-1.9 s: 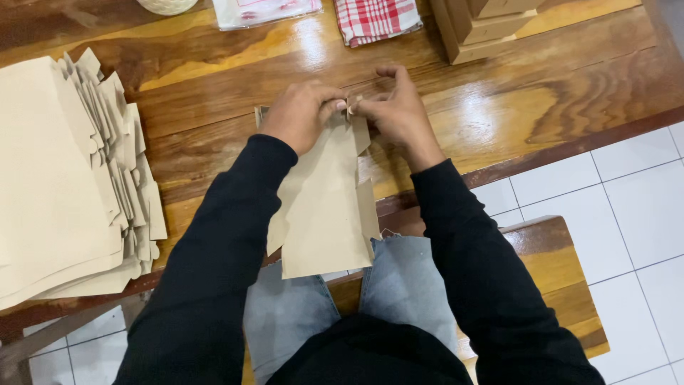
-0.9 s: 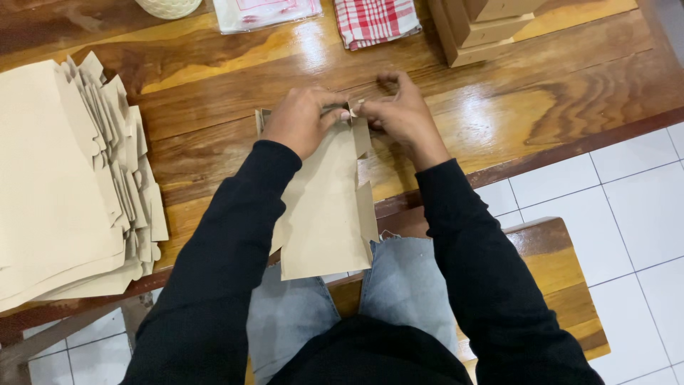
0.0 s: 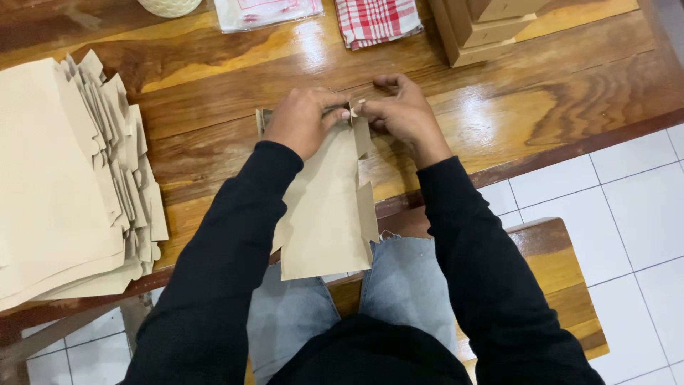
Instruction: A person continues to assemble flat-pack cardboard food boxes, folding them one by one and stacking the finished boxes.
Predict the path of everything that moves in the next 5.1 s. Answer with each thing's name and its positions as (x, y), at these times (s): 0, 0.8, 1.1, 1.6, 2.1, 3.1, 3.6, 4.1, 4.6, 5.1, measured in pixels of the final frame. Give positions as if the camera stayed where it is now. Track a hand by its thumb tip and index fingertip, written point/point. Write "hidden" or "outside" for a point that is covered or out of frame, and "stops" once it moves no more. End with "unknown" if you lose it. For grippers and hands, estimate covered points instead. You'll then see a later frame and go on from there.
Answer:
left hand: (344, 110)/(351, 100) (350, 114)/(357, 96) (349, 110)/(358, 96) (345, 104)/(358, 97) (350, 112)/(347, 101) (345, 111)/(351, 101) (343, 114)/(347, 100) (226, 96)/(226, 86) (234, 121)/(240, 116) (246, 124)/(243, 110)
right hand: (358, 112)/(373, 83) (356, 113)/(373, 84) (359, 112)/(379, 85) (358, 108)/(373, 90) (358, 105)/(374, 89) (355, 107)/(368, 90) (356, 113)/(371, 93) (349, 88)/(366, 90) (345, 110)/(346, 74) (259, 127)/(266, 113)

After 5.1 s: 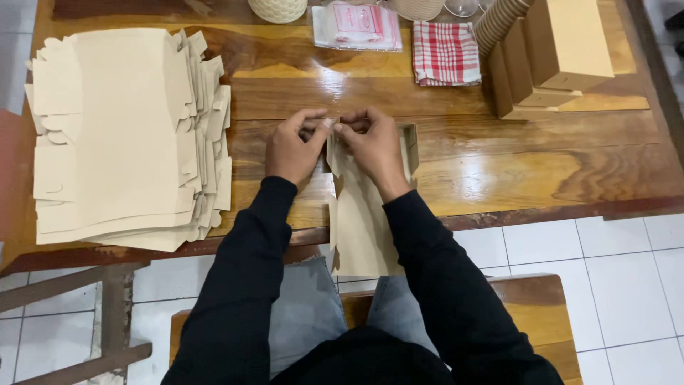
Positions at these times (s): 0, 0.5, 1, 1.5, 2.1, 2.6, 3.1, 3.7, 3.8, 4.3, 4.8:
left hand: (327, 124)/(325, 112) (325, 124)/(312, 101) (329, 126)/(298, 93) (329, 126)/(297, 93) (328, 123)/(288, 101) (323, 124)/(292, 104) (328, 127)/(297, 99) (342, 116)/(346, 118) (344, 116)/(347, 118) (331, 129)/(328, 124) (329, 121)/(331, 100)
right hand: (337, 129)/(344, 119) (339, 128)/(353, 121) (341, 128)/(354, 121) (339, 125)/(352, 123) (332, 130)/(350, 122) (330, 131)/(349, 123) (337, 131)/(365, 115) (340, 123)/(367, 114) (342, 121)/(367, 117) (407, 119)/(430, 105) (421, 128)/(421, 107)

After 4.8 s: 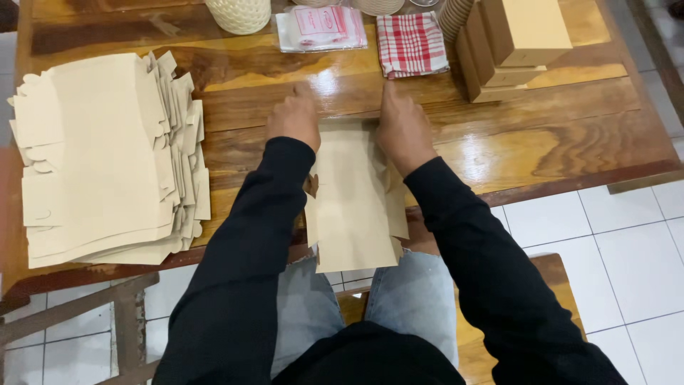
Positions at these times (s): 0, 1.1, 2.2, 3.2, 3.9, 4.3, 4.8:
brown cardboard food box: (352, 192) (355, 193) (348, 180) stops
left hand: (299, 123)/(300, 103) (304, 124)/(297, 84) (289, 161)/(286, 138) (312, 196)/(325, 165) (297, 182)/(301, 175) (329, 260)/(316, 172) (310, 248)/(307, 182)
right hand: (390, 120)/(387, 99) (390, 121)/(385, 98) (399, 131)/(401, 125) (382, 189)/(382, 149) (393, 176)/(390, 164) (405, 204)/(398, 155) (400, 237)/(402, 170)

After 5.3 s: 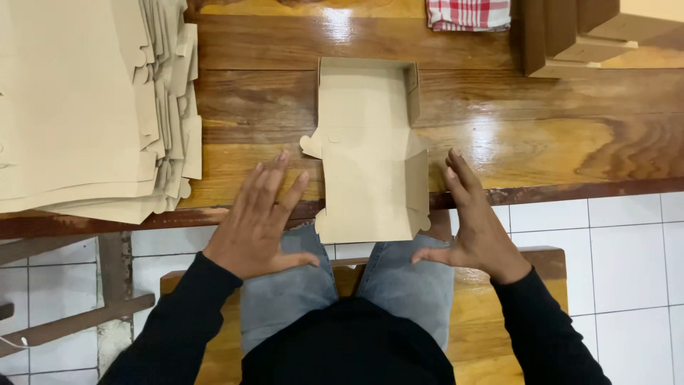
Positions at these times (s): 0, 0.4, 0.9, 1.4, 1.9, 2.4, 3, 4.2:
brown cardboard food box: (367, 151) (367, 151) (368, 151) (373, 146) (371, 137) (372, 135) (372, 140) (362, 145)
left hand: (323, 269)/(311, 175) (299, 186)/(288, 110) (317, 131)/(278, 87) (305, 140)/(283, 85) (347, 126)/(291, 58) (332, 155)/(293, 51) (406, 175)/(387, 145) (402, 175)/(391, 143)
right hand: (408, 263)/(445, 163) (456, 217)/(449, 135) (424, 127)/(435, 103) (424, 136)/(437, 96) (429, 127)/(438, 86) (435, 93)/(432, 99) (426, 117)/(430, 110) (416, 164)/(421, 120)

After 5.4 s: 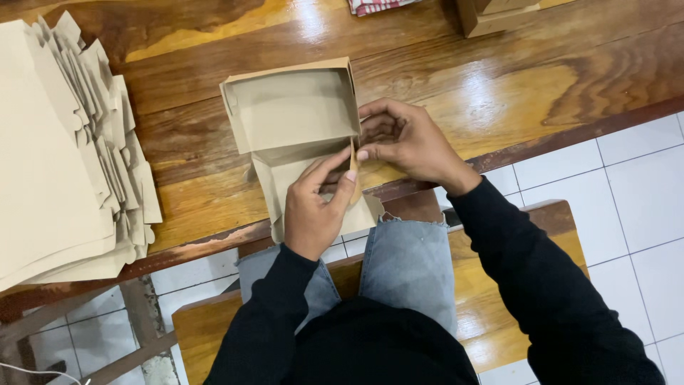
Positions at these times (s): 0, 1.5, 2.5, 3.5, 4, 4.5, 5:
left hand: (352, 173)/(351, 146) (362, 180)/(362, 171) (245, 171)/(202, 117) (246, 197)/(214, 133) (267, 197)/(220, 138) (267, 194)/(200, 135) (269, 195)/(189, 131)
right hand: (359, 159)/(357, 111) (361, 159)/(366, 120) (346, 150)/(364, 117) (290, 174)/(272, 162) (293, 196)/(292, 181) (295, 192)/(295, 178) (296, 191)/(292, 178)

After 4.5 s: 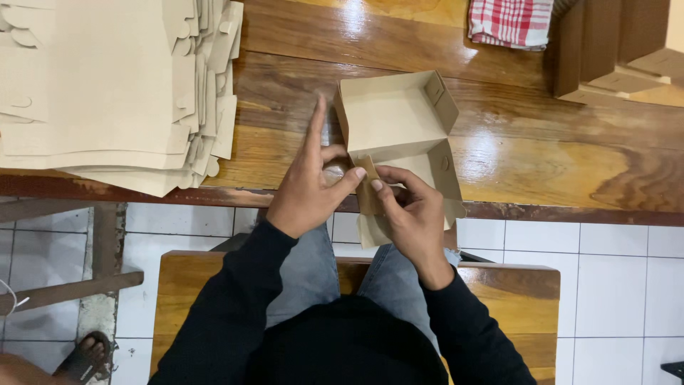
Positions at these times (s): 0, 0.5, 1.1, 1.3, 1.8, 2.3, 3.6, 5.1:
brown cardboard food box: (399, 154) (399, 155) (399, 154) (399, 154) (411, 149) (408, 153) (406, 134) (414, 119)
left hand: (362, 174)/(323, 95) (363, 175)/(315, 88) (353, 172)/(305, 82) (355, 171)/(311, 85) (359, 149)/(324, 99) (376, 167)/(341, 76) (390, 190)/(372, 164) (442, 192)/(438, 177)
right hand: (375, 181)/(378, 167) (376, 180)/(376, 167) (367, 182)/(365, 169) (364, 182)/(364, 170) (369, 187)/(363, 163) (443, 162)/(462, 187) (449, 164)/(454, 174) (455, 167)/(452, 161)

